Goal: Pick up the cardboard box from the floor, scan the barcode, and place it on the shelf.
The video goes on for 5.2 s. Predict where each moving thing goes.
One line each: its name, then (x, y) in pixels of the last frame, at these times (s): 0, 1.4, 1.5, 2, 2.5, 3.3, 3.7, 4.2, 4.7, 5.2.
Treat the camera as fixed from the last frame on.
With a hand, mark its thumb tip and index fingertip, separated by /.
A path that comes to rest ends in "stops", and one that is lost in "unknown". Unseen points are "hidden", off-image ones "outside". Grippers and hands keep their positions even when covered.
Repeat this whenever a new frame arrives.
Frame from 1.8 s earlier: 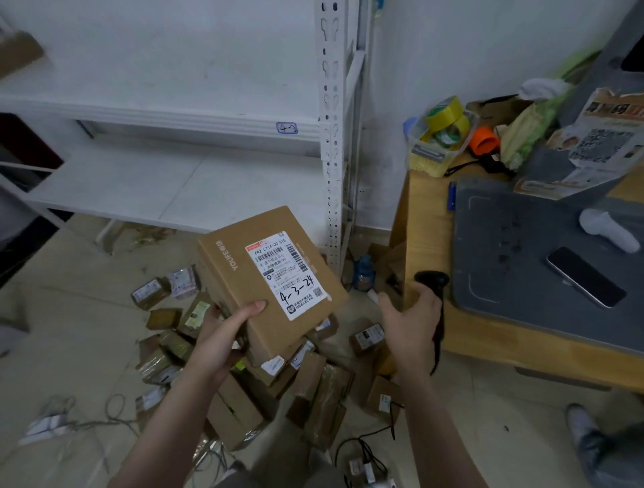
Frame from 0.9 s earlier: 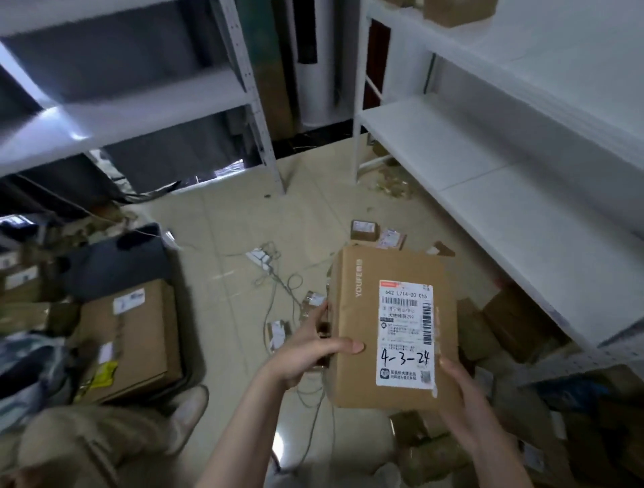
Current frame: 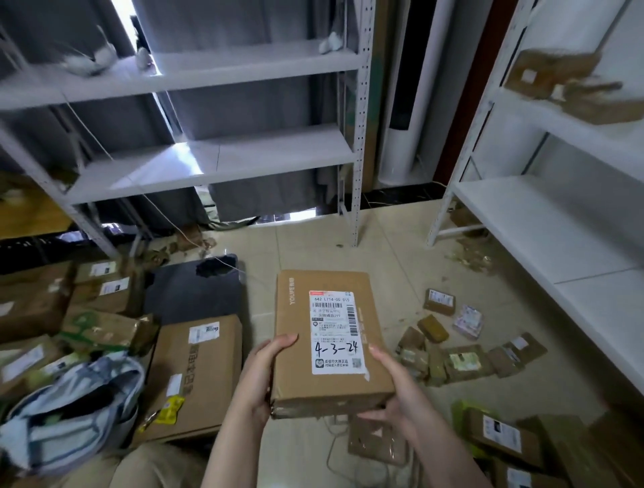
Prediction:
brown cardboard box marked 4-3-24: (330, 340) (332, 143) (335, 139) (385, 108) (526, 69) (624, 81) (640, 77) outside stops
left hand: (301, 338)/(300, 339) (314, 127)/(319, 148) (317, 128)/(322, 144) (370, 98)/(374, 110) (514, 61)/(511, 83) (611, 88)/(623, 87) (623, 91)/(640, 82) (634, 91)/outside (631, 93)/outside (601, 135)/(628, 127)
right hand: (366, 347)/(357, 350) (350, 142)/(347, 157) (351, 136)/(350, 153) (404, 105)/(402, 122) (555, 77)/(547, 82) outside outside outside outside (574, 184)/(578, 191)

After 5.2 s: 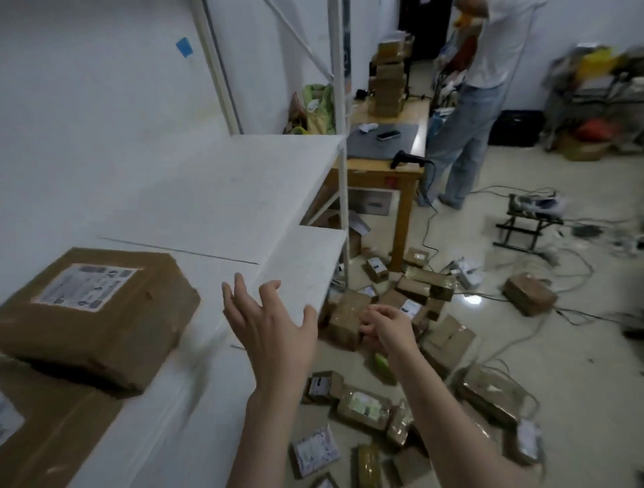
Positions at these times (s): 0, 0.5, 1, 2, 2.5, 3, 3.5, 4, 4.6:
tape-wrapped box labeled 010: hidden (449, 426) (449, 426) (439, 417) (433, 420) (454, 323) (513, 233) outside outside
left hand: (307, 308)/(277, 288) (559, 317)/(529, 295) (567, 311)/(542, 298) (432, 406)/(428, 413) (423, 407)/(434, 415) (451, 322)/(437, 343) (496, 243)/(477, 256) (606, 181)/(591, 200) outside
right hand: (364, 316)/(363, 311) (630, 350)/(627, 345) outside (442, 408)/(448, 408) (433, 415)/(437, 420) (471, 343)/(460, 331) (549, 263)/(553, 253) outside/(643, 218) outside

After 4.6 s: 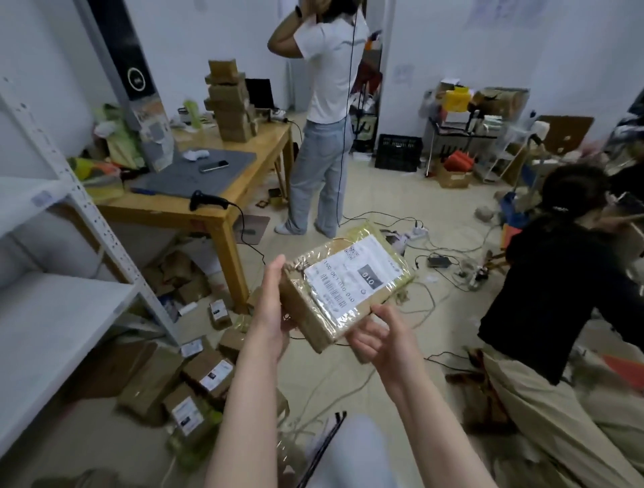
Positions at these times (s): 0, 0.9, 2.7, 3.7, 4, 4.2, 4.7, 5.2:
tape-wrapped box labeled 010: (344, 285) (307, 169) (162, 202) (163, 211) (167, 210) (167, 211) (177, 218) (185, 218)
black barcode scanner: (207, 200) (207, 200) (189, 196) (183, 199) (185, 196) (186, 199) (198, 193) (206, 201)
left hand: (283, 252)/(309, 269) (284, 149)/(276, 171) (176, 183)/(152, 200) (188, 192)/(159, 207) (191, 192)/(163, 205) (191, 193)/(164, 205) (194, 198)/(171, 213) (200, 198)/(177, 212)
right hand: (366, 307)/(370, 311) (334, 173)/(328, 184) (196, 187)/(193, 187) (196, 186)/(196, 182) (199, 183)/(199, 179) (201, 186)/(203, 180) (204, 183)/(203, 177) (216, 193)/(216, 193)

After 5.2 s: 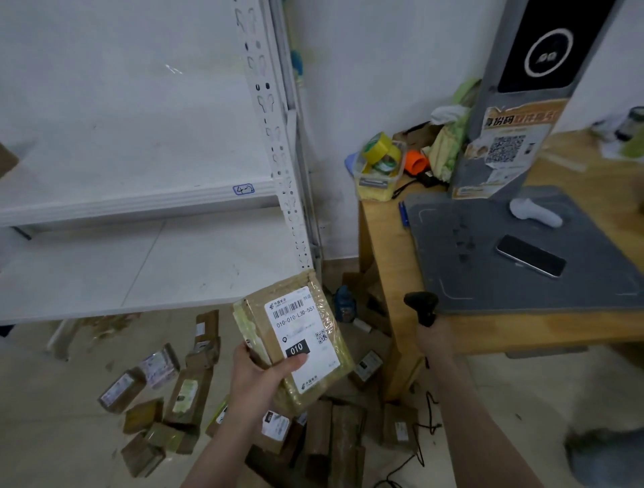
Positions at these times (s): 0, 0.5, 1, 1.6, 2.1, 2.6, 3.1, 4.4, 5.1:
tape-wrapped box labeled 010: (295, 340) (296, 332) (289, 335) (281, 341) (290, 337) (290, 329) (292, 312) outside outside
black barcode scanner: (423, 306) (416, 309) (422, 318) (425, 330) (430, 259) (407, 281) (405, 279) hidden hidden
left hand: (306, 360)/(271, 338) (313, 349)/(275, 324) (304, 352)/(264, 332) (292, 360)/(265, 339) (300, 356)/(275, 335) (301, 345)/(269, 325) (304, 326)/(271, 312) outside outside
right hand: (424, 327)/(420, 330) (414, 333)/(413, 332) (422, 343)/(422, 342) (429, 356)/(428, 356) (428, 269)/(435, 273) (410, 299)/(422, 284) (389, 280)/(417, 267) outside outside

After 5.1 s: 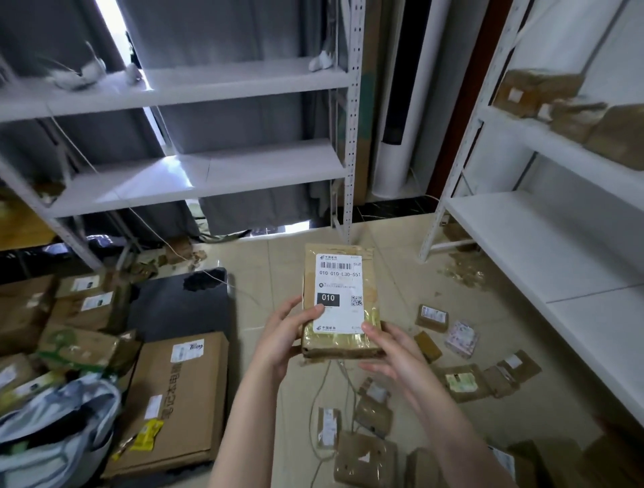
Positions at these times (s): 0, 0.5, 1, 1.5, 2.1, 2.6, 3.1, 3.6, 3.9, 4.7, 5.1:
tape-wrapped box labeled 010: (340, 300) (399, 258) (381, 194) (424, 183) (598, 157) outside outside outside outside outside outside
left hand: (323, 310)/(306, 297) (390, 249)/(377, 238) (362, 161)/(356, 157) (402, 146)/(400, 140) (570, 106)/(574, 97) outside outside outside outside (579, 215)/(612, 211) (526, 273)/(545, 283)
right hand: (360, 327)/(373, 321) (421, 266)/(417, 265) (383, 178)/(384, 187) (425, 158)/(428, 172) (596, 125)/(595, 136) outside outside outside outside (567, 250)/(577, 260) (502, 302)/(504, 315)

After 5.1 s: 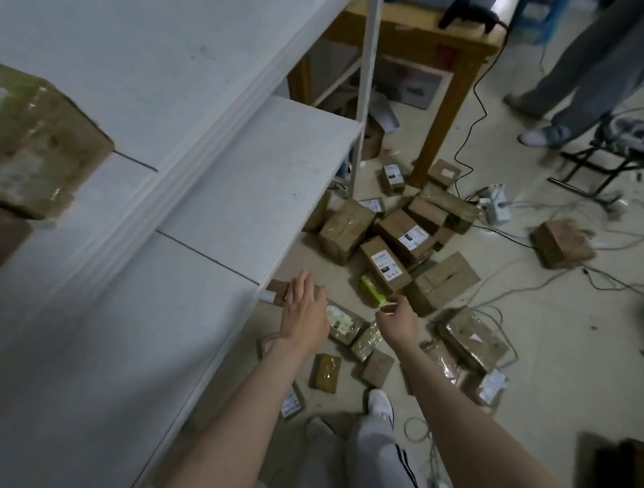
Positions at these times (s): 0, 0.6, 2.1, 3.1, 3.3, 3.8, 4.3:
long cardboard box marked 4-2-11: (385, 265) (385, 265) (487, 247) outside outside outside outside
left hand: (325, 308)/(322, 281) (362, 294)/(359, 277) (498, 281)/(465, 267) outside outside outside outside
right hand: (380, 312)/(388, 301) (406, 304)/(419, 291) (557, 300)/(555, 292) outside outside outside outside

